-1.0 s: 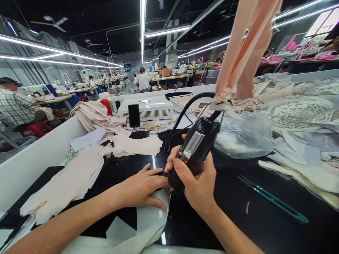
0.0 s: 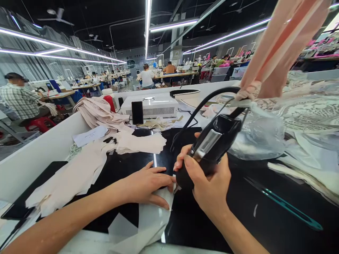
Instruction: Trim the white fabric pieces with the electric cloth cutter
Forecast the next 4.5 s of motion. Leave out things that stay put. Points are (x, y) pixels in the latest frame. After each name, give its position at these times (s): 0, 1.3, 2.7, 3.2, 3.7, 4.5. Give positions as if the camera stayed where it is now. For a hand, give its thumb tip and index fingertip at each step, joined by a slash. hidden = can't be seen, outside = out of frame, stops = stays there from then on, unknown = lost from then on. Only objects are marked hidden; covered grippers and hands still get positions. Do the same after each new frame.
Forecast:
black electric cloth cutter: (209, 148) (223, 157) hidden (194, 141) (198, 141) (214, 149)
white fabric piece: (151, 217) (163, 213) (157, 218) (160, 218) (160, 219) (157, 220)
left hand: (171, 211)/(171, 197) (155, 211)/(157, 219) (161, 192)/(163, 193) (163, 192)/(168, 193) (162, 192)/(167, 193) (166, 199)/(169, 198)
right hand: (178, 150)/(193, 144) (187, 163)/(199, 145) unknown

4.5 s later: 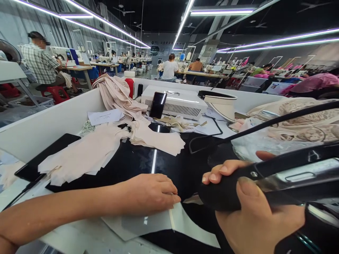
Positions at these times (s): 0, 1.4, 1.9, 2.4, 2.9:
black electric cloth cutter: (286, 182) (309, 193) (300, 193) (308, 208) (323, 206)
white fabric piece: (159, 219) (161, 215) (158, 212) (145, 186) (145, 189)
left hand: (173, 202)/(175, 202) (166, 204)/(170, 206) (164, 203)/(167, 203) (167, 210)/(166, 214) (171, 218)/(170, 219)
right hand: (228, 166)/(255, 153) (234, 177)/(257, 165) (233, 177)/(252, 167) (231, 188)/(259, 175) (248, 187)/(265, 173)

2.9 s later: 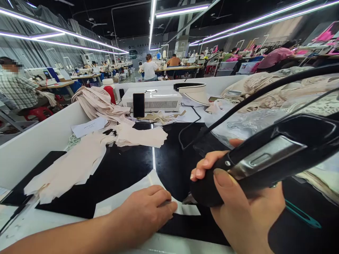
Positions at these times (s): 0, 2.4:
white fabric piece: (143, 189) (147, 136)
left hand: (171, 211)/(172, 212) (133, 123)/(137, 120)

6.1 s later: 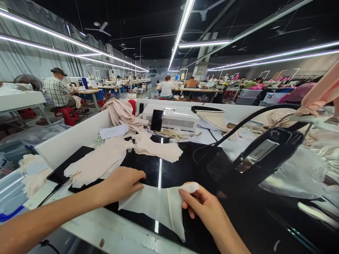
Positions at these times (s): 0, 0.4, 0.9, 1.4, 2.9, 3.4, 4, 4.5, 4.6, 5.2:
black electric cloth cutter: (257, 157) (257, 157) (257, 157) hidden (273, 210) (271, 210) (269, 211) (268, 208) (274, 208) (271, 204)
white fabric piece: (158, 203) (159, 203) (160, 202) (163, 200) (155, 196) stops
left hand: (138, 184)/(141, 183) (173, 223)/(172, 212) (174, 225)/(176, 213) (174, 226)/(179, 219) (193, 237)/(183, 235) (190, 225)/(189, 233) (184, 227)/(190, 238) (183, 229)/(189, 239) (183, 230)/(188, 240) (183, 229)/(189, 237)
right hand: (175, 186)/(179, 193) (181, 181)/(182, 181) (193, 206)/(184, 193) unknown

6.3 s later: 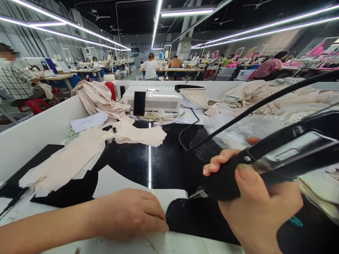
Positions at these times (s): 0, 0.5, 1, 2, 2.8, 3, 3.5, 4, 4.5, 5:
black electric cloth cutter: (275, 159) (263, 151) (261, 150) (261, 152) (276, 159) (260, 154) (261, 156) (267, 160) (259, 163) (256, 159)
white fabric piece: (139, 189) (126, 191) (126, 191) (126, 191) (125, 190) (125, 190) (125, 190) (126, 189) (129, 191) (129, 192)
left hand: (153, 222)/(166, 232) (175, 203)/(176, 193) (175, 203)/(173, 196) (177, 200)/(174, 197) (173, 199)/(173, 199) (173, 199)/(175, 199) (171, 200)/(175, 199) (165, 201)/(166, 202) (168, 203)/(170, 205) (167, 203)/(169, 207)
right hand: (227, 153)/(244, 142) (218, 150)/(226, 150) (217, 150)/(227, 147) (215, 152)/(226, 144) (222, 158)/(234, 146) (218, 156)/(228, 146) (214, 157)/(224, 148) (217, 158)/(231, 147) (215, 159)/(234, 146) (213, 155)/(228, 143)

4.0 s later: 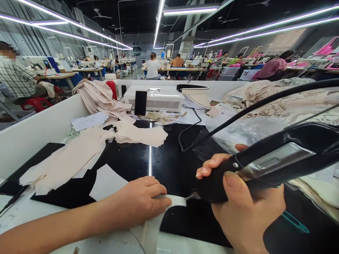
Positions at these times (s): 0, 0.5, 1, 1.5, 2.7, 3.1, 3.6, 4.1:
black electric cloth cutter: (273, 164) (263, 166) (261, 162) (245, 156) (251, 166) (257, 171) (265, 174) (270, 180)
left hand: (165, 202)/(166, 202) (168, 204)/(169, 205) (166, 204)/(169, 207) (168, 203)/(170, 206) (167, 204)/(171, 206) (167, 203)/(172, 206) (167, 202)/(170, 206) (148, 206)/(160, 209)
right hand: (220, 160)/(234, 149) (217, 161)/(237, 148) (215, 157)/(231, 144) (203, 156)/(219, 144) (208, 165)/(221, 151) (211, 168)/(224, 151) (221, 168)/(236, 154) (216, 173)/(236, 158)

